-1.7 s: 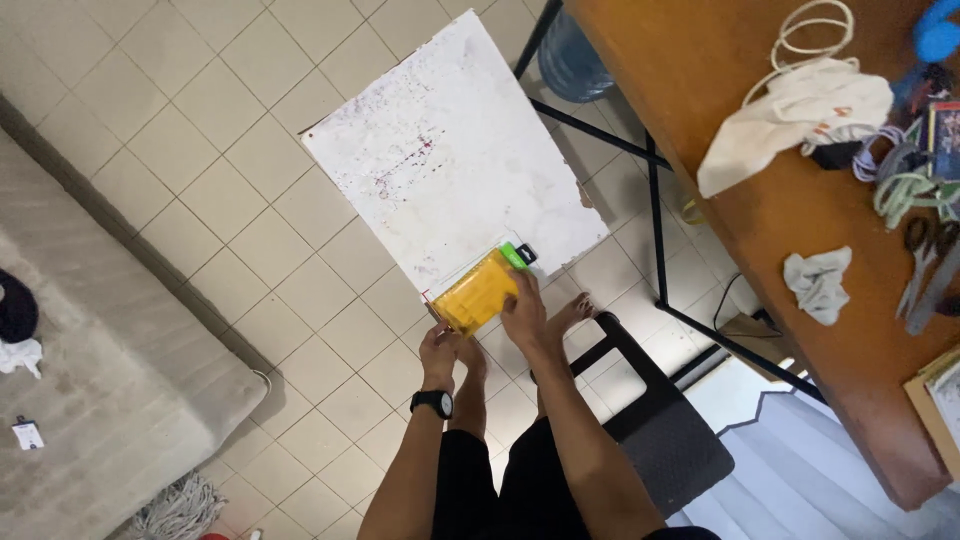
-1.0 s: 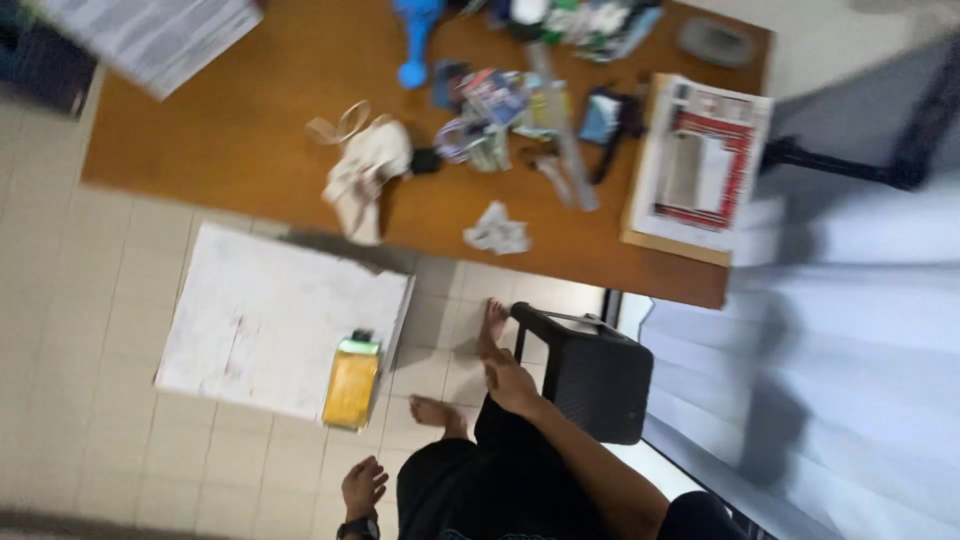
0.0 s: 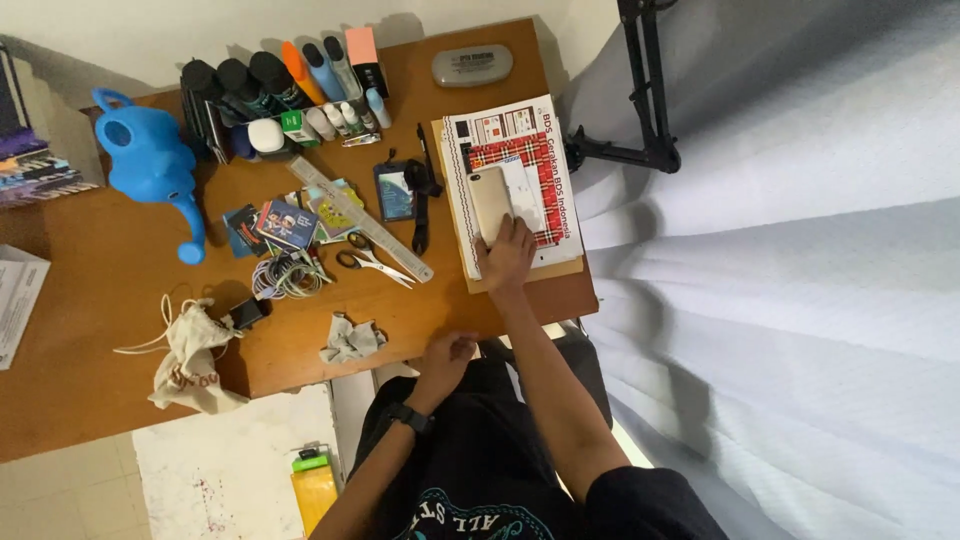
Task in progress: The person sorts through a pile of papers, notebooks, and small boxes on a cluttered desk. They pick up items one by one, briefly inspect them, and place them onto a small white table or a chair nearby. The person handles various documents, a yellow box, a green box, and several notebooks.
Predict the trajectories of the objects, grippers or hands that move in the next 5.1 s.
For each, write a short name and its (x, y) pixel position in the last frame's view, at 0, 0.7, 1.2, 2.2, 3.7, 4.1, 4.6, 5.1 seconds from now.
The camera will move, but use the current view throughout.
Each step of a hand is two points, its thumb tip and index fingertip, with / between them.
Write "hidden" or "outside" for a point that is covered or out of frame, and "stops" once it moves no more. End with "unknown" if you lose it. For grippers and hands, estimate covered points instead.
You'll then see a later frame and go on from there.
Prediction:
gold smartphone: (492, 206) (498, 201) (441, 279) (328, 508) (324, 487) hidden hidden hidden
left hand: (472, 343)/(476, 335) (474, 251)/(478, 245) (437, 303)/(431, 291) outside (316, 524)/(277, 518) (327, 520)/(291, 510) (321, 524)/(281, 518) (327, 514)/(300, 501)
right hand: (478, 239)/(507, 214) (484, 229)/(519, 223) (446, 320)/(464, 279) (335, 516)/(340, 495) (324, 509)/(332, 491) (314, 515)/(326, 494) (327, 512)/(335, 487) (368, 491)/(364, 479)

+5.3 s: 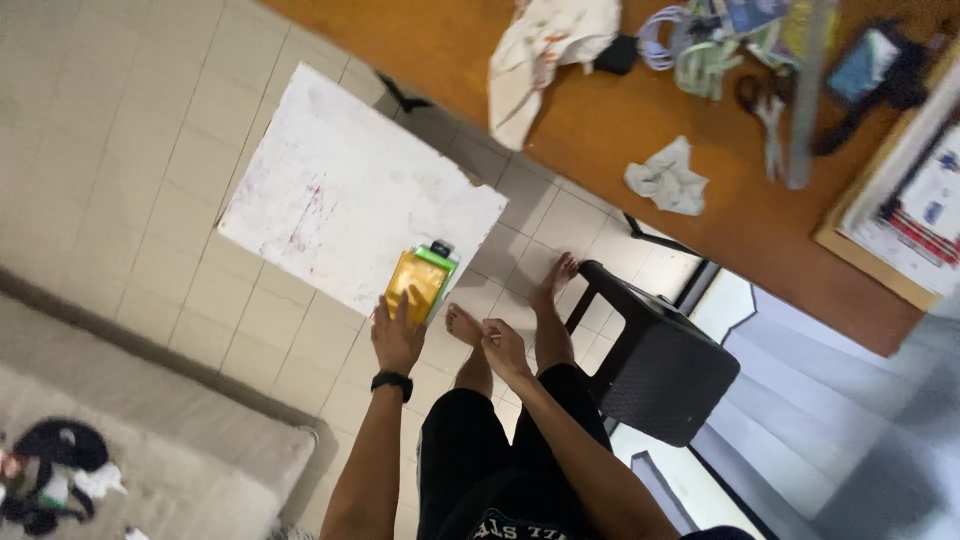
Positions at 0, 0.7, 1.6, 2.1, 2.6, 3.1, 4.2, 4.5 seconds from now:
white card with blue illustration: (938, 201) (938, 201) (910, 190) (902, 214) outside (678, 222) (371, 288) (353, 272)
blank white paper: hidden hidden hidden (879, 186) (929, 184) (911, 204) stops
left hand: (424, 326)/(404, 293) (691, 273)/(693, 258) (921, 205)/(907, 172) (917, 203)/(884, 202) (949, 189)/(917, 180) (683, 235)/(672, 222) (380, 400)/(380, 392) (388, 447)/(392, 438)
right hand: (486, 338)/(483, 323) (842, 262)/(850, 252) (916, 213)/(955, 218) (951, 225)/outside outside (728, 245)/(726, 235) (365, 298)/(373, 290) (361, 307)/(360, 299)

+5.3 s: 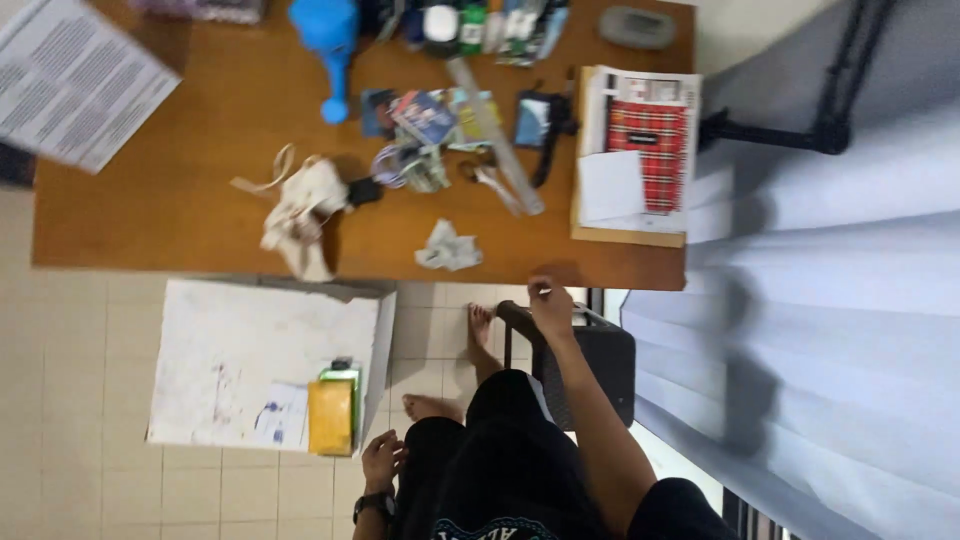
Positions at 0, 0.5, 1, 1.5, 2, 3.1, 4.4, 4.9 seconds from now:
white card with blue illustration: (281, 414) (281, 414) (281, 414) (281, 414) (281, 414) (280, 412) (242, 467) (378, 509)
blank white paper: (610, 187) (612, 182) (611, 243) (570, 434) (582, 383) stops
left hand: (393, 438)/(397, 431) (441, 368)/(442, 367) (426, 394)/(427, 391) (388, 501)/(388, 503) (425, 525)/(424, 522) outside (233, 513)/(190, 495) (364, 506)/(366, 509)
right hand: (532, 283)/(530, 285) (591, 198)/(639, 191) (625, 266)/(633, 268) (578, 454)/(583, 455) (569, 427)/(577, 425) (295, 416)/(296, 399) (261, 459)/(250, 461) (409, 502)/(429, 463)

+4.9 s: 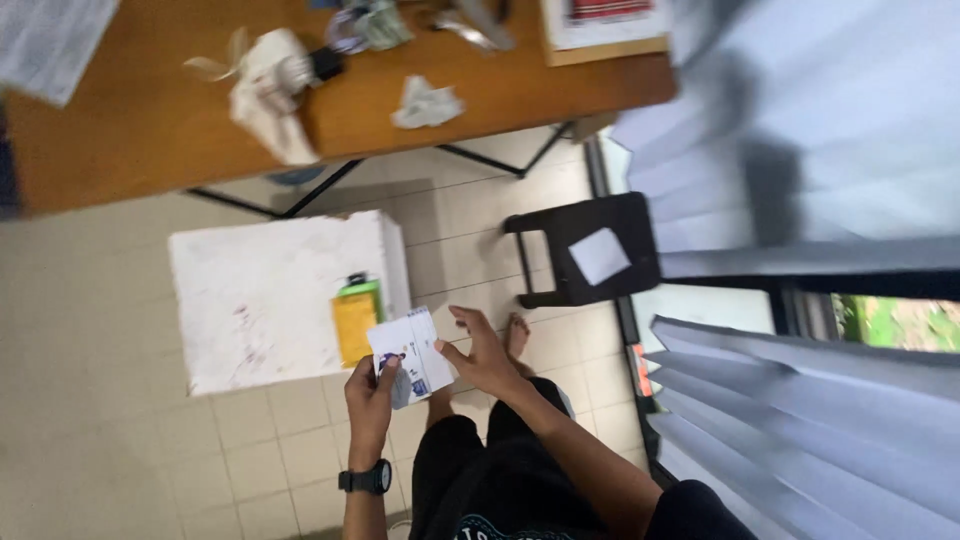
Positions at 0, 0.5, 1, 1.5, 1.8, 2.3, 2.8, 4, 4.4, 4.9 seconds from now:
white card with blue illustration: (410, 357) (594, 306) (614, 265) (616, 238) (616, 238) hidden hidden hidden hidden hidden
red plaid notebook: outside outside outside outside outside outside (580, 9) (596, 220) (607, 263) (627, 241)
left hand: (394, 357)/(398, 360) (558, 326)/(547, 312) (441, 354)/(435, 351) (439, 232)/(439, 230) (482, 141)/(485, 145) outside outside (536, 175)/(535, 171) (456, 231)/(455, 228) (494, 195)/(491, 196)
right hand: (438, 344)/(451, 309) (599, 322)/(602, 312) (616, 281)/(618, 280) (576, 262)/(579, 261) (576, 172)/(574, 172) outside (608, 1)/outside (615, 245)/(620, 242) (606, 287)/(614, 291) (593, 223)/(594, 221)

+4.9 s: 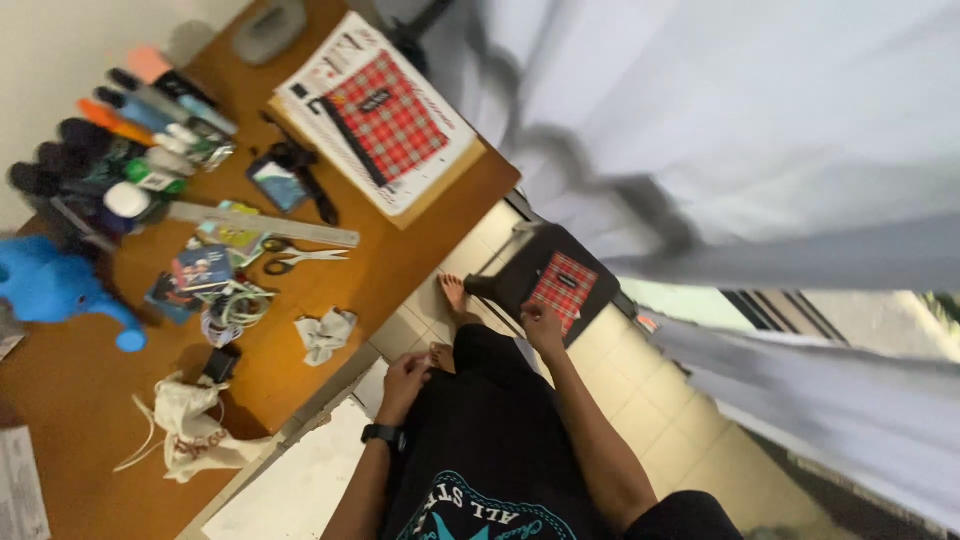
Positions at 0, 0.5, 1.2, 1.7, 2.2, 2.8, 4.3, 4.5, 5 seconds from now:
red plaid notebook: (386, 120) (386, 120) (390, 130) (404, 155) (403, 167) (430, 166) (567, 287) stops
red plaid notebook: hidden hidden hidden (363, 178) (361, 186) (389, 171) (389, 171) (400, 177) (399, 187)
left hand: (428, 360)/(426, 353) (387, 205)/(385, 196) (386, 172)/(364, 171) (381, 186)/(377, 198) (387, 231)/(380, 224) (390, 317)/(391, 307) (390, 250)/(382, 242) (383, 212)/(372, 202) (371, 213)/(365, 205)
right hand: (524, 314)/(524, 306) (424, 168)/(425, 152) (424, 154)/(440, 138) (435, 180)/(452, 170) (430, 189)/(445, 199) (470, 195)/(467, 191) (490, 243)/(487, 238) (433, 202)/(450, 196) (436, 203)/(446, 199)

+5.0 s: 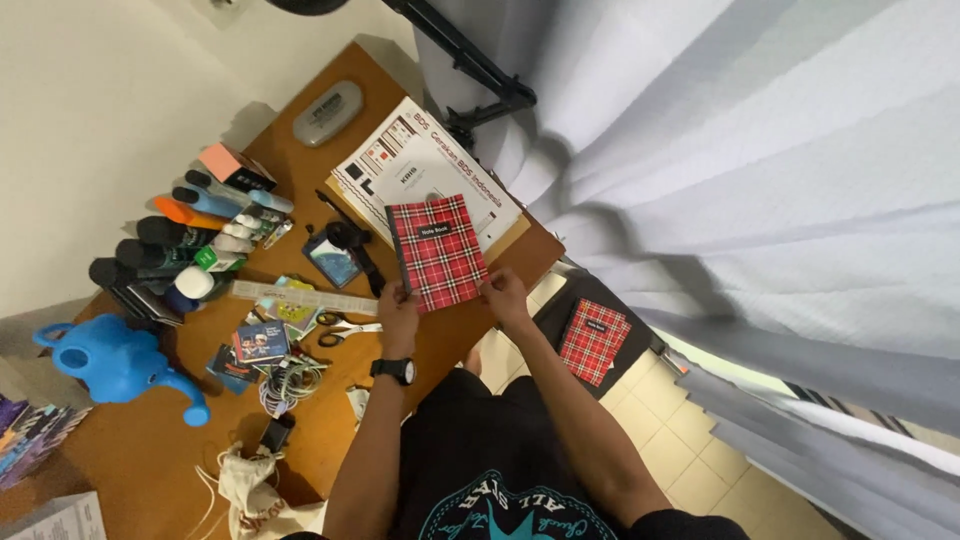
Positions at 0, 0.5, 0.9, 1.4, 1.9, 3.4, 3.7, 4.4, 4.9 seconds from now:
red plaid notebook: (438, 252) (566, 343) (613, 359) (604, 341) stops
white KRIS fan manual: (420, 181) (420, 181) (420, 181) (420, 181) (436, 206) (513, 329) (580, 382) (607, 353) (601, 349)
left hand: (417, 291)/(411, 283) (521, 371)/(518, 357) (545, 401)/(539, 385) (470, 328)/(465, 317) (435, 256)/(421, 244) (495, 363)/(486, 352) (532, 409)/(525, 395) (501, 447)/(492, 439) (494, 461)/(485, 453)
right hand: (480, 282)/(489, 277) (606, 390)/(609, 380) (641, 401)/(644, 394) (570, 337)/(568, 327) (461, 225)/(471, 195) (556, 368)/(557, 356) (616, 417)/(617, 410) (642, 386)/(643, 379) (629, 381)/(630, 374)

